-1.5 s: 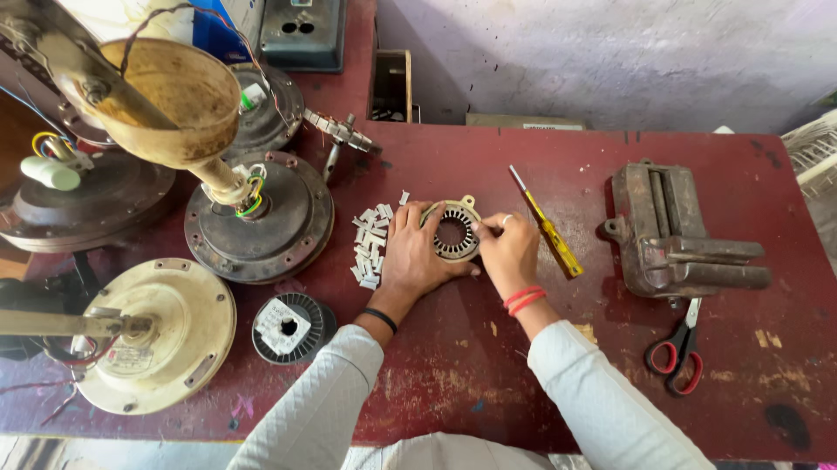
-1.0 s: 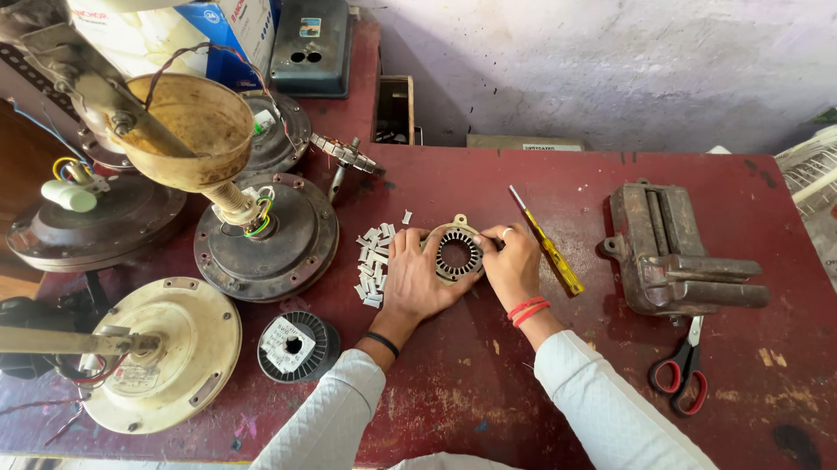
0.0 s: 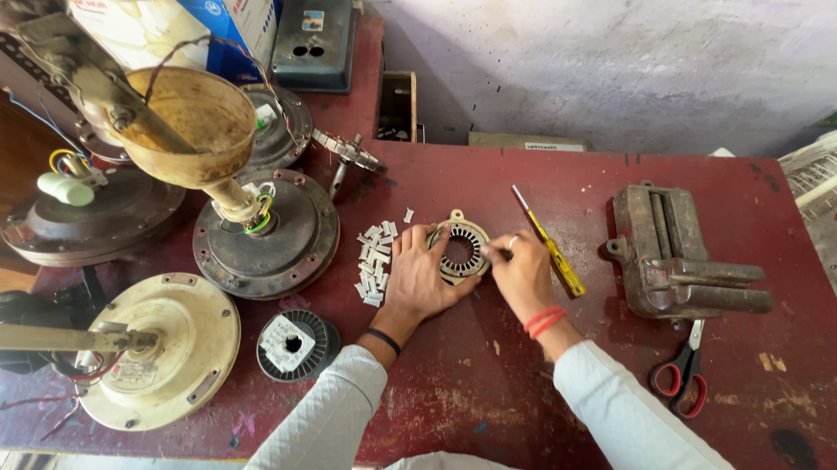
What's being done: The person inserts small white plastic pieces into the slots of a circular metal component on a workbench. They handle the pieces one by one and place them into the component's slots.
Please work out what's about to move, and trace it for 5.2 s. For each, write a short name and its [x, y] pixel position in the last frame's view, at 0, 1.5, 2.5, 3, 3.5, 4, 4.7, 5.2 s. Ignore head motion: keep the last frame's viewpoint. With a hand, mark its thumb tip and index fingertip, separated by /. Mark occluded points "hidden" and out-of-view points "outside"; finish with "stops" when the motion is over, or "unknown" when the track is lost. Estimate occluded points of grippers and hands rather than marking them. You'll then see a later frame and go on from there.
right hand: [481, 254]/[488, 252] [472, 261]/[481, 255] [477, 258]/[483, 249] [478, 254]/[480, 248] [479, 262]/[476, 257] [480, 257]/[481, 249] [475, 275]/[477, 260] [476, 282]/[468, 272]

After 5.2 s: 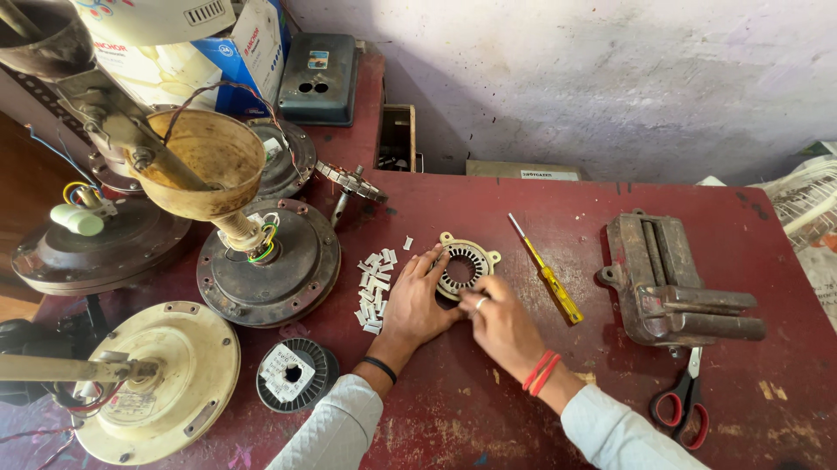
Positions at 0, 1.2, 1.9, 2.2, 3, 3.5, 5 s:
left hand: [468, 309]/[443, 249] [453, 294]/[445, 252] [452, 292]/[445, 254] stops
right hand: [474, 304]/[467, 294] [480, 295]/[471, 283] [486, 289]/[476, 275] [486, 290]/[476, 280] [484, 289]/[471, 284] [484, 290]/[475, 283] [490, 279]/[488, 273]

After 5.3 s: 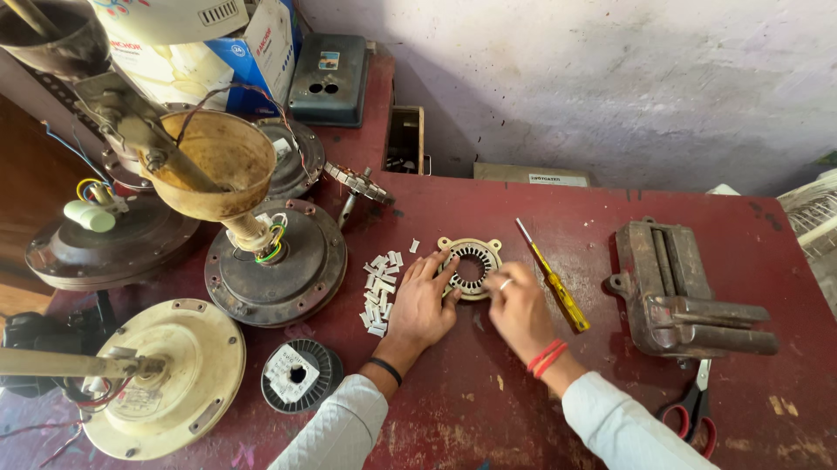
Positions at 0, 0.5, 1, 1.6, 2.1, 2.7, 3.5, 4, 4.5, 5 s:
round slotted metal motor stator: [469, 269] [468, 268] [471, 278] stops
small folded piece of sandpaper: hidden [491, 279] [496, 288] hidden hidden [481, 315] hidden hidden hidden hidden
left hand: [456, 293]/[454, 259] [458, 297]/[449, 261] [463, 304]/[448, 250] [482, 320]/[455, 255] stops
right hand: [493, 295]/[486, 291] [490, 284]/[489, 274] [498, 301]/[491, 279] [490, 306]/[490, 298] [501, 298]/[495, 288] [490, 307]/[482, 300] [490, 307]/[484, 306] [492, 296]/[490, 289] [501, 296]/[501, 286] [502, 306]/[490, 298]

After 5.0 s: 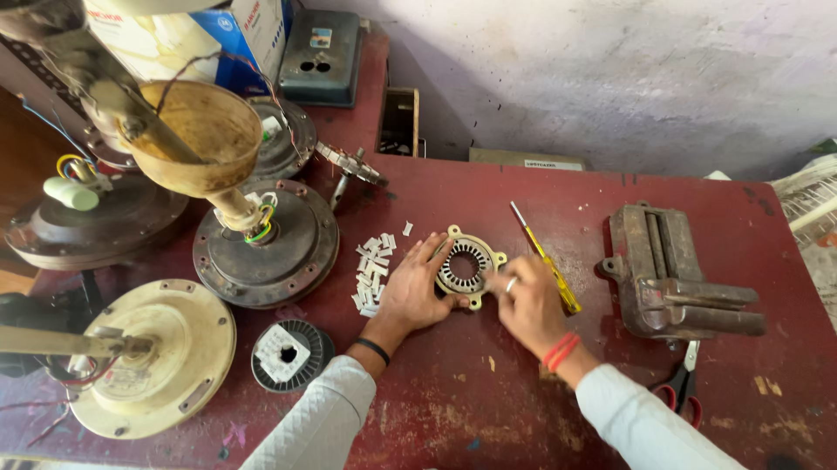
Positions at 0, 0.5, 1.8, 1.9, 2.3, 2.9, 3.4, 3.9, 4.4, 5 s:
small folded piece of sandpaper: hidden hidden hidden hidden [479, 292] [477, 292] [476, 293] hidden hidden [550, 270]
left hand: [471, 304]/[447, 235] [469, 303]/[449, 235] [472, 301]/[452, 234] [470, 301]/[451, 235] [470, 300]/[453, 235] [472, 299]/[454, 235] [469, 298]/[454, 235] [469, 300]/[454, 236] [469, 300]/[452, 238] [478, 291]/[466, 272]
right hand: [496, 288]/[484, 280] [495, 289]/[479, 283] [493, 292]/[478, 285] [500, 275]/[494, 269] [493, 294]/[479, 283] [495, 291]/[482, 284] [496, 295]/[479, 281] [492, 295]/[477, 284] [484, 294]/[475, 286] [545, 270]/[548, 263]

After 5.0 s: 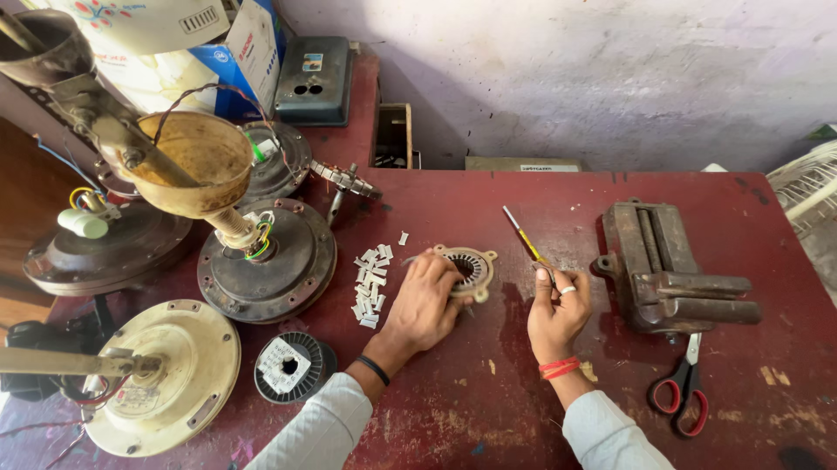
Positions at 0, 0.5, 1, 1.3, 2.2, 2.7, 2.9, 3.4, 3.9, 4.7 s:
round slotted metal motor stator: [462, 272] [458, 292] [455, 293] [453, 291] [451, 291] [451, 289] stops
small folded piece of sandpaper: [544, 270] [543, 270] [532, 270] [492, 285] [480, 297] [489, 277] [482, 297] [489, 279] [493, 283] [500, 282]
left hand: [472, 294]/[459, 277] [438, 255]/[433, 290] [447, 276]/[430, 259] [478, 323]/[445, 254] [467, 315]/[448, 254] [466, 318]/[450, 259] [467, 315]/[451, 255] [470, 317]/[445, 254] [464, 311]/[445, 254] [463, 306]/[444, 249]
right hand: [539, 271]/[542, 263] [534, 270]/[539, 265] [524, 273]/[527, 264] [486, 303]/[480, 283] [491, 304]/[477, 283] [489, 300]/[478, 283] [484, 307]/[473, 288] [493, 290]/[491, 273] [476, 281]/[476, 277] [482, 272]/[491, 273]

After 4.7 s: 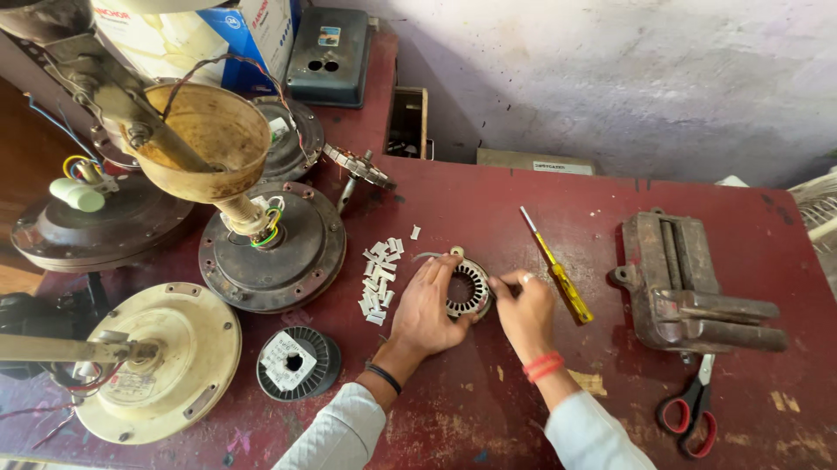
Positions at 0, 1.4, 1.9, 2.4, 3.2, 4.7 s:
right hand: [493, 275]/[502, 277] [484, 273]/[493, 277] [500, 270]/[502, 268] [490, 270]/[497, 271] [482, 269]/[495, 276] [476, 276]/[490, 283]

